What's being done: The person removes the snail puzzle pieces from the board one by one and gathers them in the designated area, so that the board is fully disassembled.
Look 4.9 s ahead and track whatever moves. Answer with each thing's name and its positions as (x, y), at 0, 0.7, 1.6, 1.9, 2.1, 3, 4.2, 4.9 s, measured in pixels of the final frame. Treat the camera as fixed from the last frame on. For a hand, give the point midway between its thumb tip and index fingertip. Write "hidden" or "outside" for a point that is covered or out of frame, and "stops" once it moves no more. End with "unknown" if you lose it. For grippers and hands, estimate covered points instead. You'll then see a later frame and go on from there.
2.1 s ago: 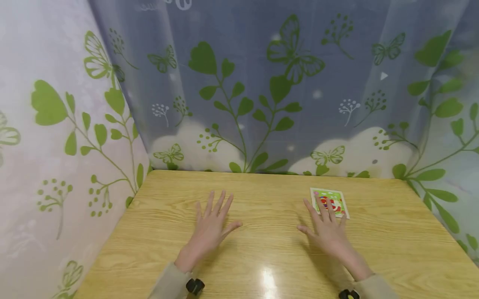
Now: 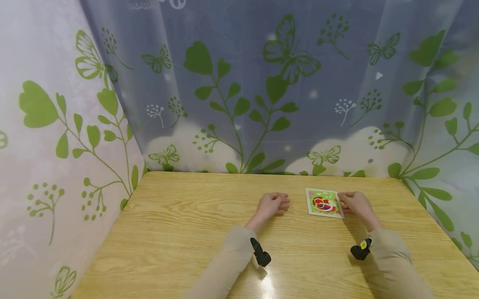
wooden snail puzzle board: (324, 203) (311, 207) (301, 210) (298, 213) (295, 214) (281, 219) (267, 230) (265, 236)
green puzzle piece with white marks: (332, 196) (318, 200) (308, 203) (305, 204) (303, 206) (289, 210) (275, 220) (275, 224)
green puzzle piece with red tab: (323, 195) (309, 199) (299, 202) (297, 203) (294, 205) (280, 209) (265, 220) (264, 225)
green puzzle piece with pink flower: (313, 194) (299, 199) (289, 201) (287, 203) (284, 204) (270, 209) (256, 220) (254, 225)
left hand: (284, 192) (286, 195) (278, 197) (276, 198) (273, 200) (258, 204) (245, 215) (244, 221)
right hand: (335, 193) (322, 195) (313, 200) (311, 201) (308, 202) (295, 207) (282, 216) (281, 221)

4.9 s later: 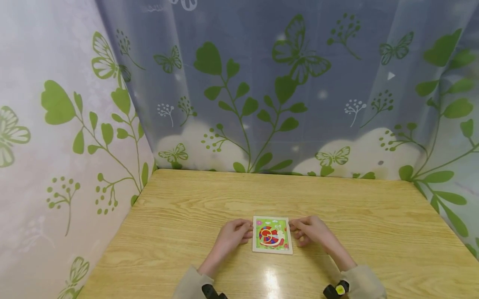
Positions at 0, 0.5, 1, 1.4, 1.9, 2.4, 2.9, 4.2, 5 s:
green puzzle piece with white marks: (281, 224) (281, 225) (281, 225) (281, 225) (281, 225) (281, 225) (281, 224) (282, 224) (290, 219)
left hand: (250, 220) (252, 221) (253, 216) (272, 233) (275, 240) stops
right hand: (288, 221) (288, 221) (290, 212) (287, 212) (284, 216) (284, 218) (283, 217) (278, 215) (290, 210)

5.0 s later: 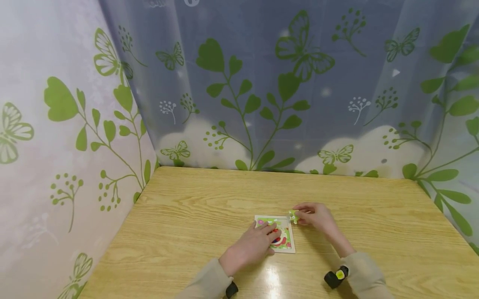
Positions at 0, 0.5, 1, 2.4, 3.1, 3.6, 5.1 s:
green puzzle piece with white marks: (293, 217) (308, 215) (328, 215) (357, 216) stops
right hand: (292, 208) (305, 206) (325, 206) (352, 210) (349, 203) (330, 199) (281, 210)

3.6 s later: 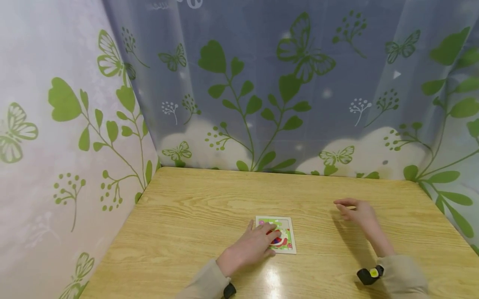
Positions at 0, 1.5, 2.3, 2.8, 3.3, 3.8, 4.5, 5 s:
right hand: (331, 200) (282, 211) (278, 214) (276, 214) (274, 217) (274, 218) (273, 218) (276, 210)

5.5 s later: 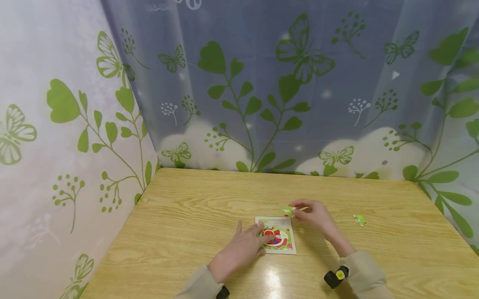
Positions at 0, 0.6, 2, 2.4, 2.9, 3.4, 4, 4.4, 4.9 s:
green puzzle piece with red tab: (289, 211) (310, 208) (340, 216) (339, 215) (339, 217) stops
right hand: (288, 205) (309, 202) (338, 210) (337, 211) (336, 212) (334, 197) (310, 197) (295, 201) (278, 206)

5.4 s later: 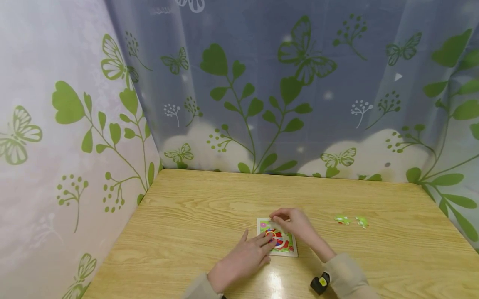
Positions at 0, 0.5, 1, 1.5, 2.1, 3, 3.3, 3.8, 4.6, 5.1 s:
green puzzle piece with pink flower: (265, 225) (265, 225) (264, 225) (265, 225) (265, 225) (266, 223) (269, 222) (279, 218) (308, 208) (320, 210)
right hand: (270, 214) (267, 217) (267, 218) (269, 218) (268, 223) (267, 217) (268, 214) (278, 210) (305, 201) (316, 202)

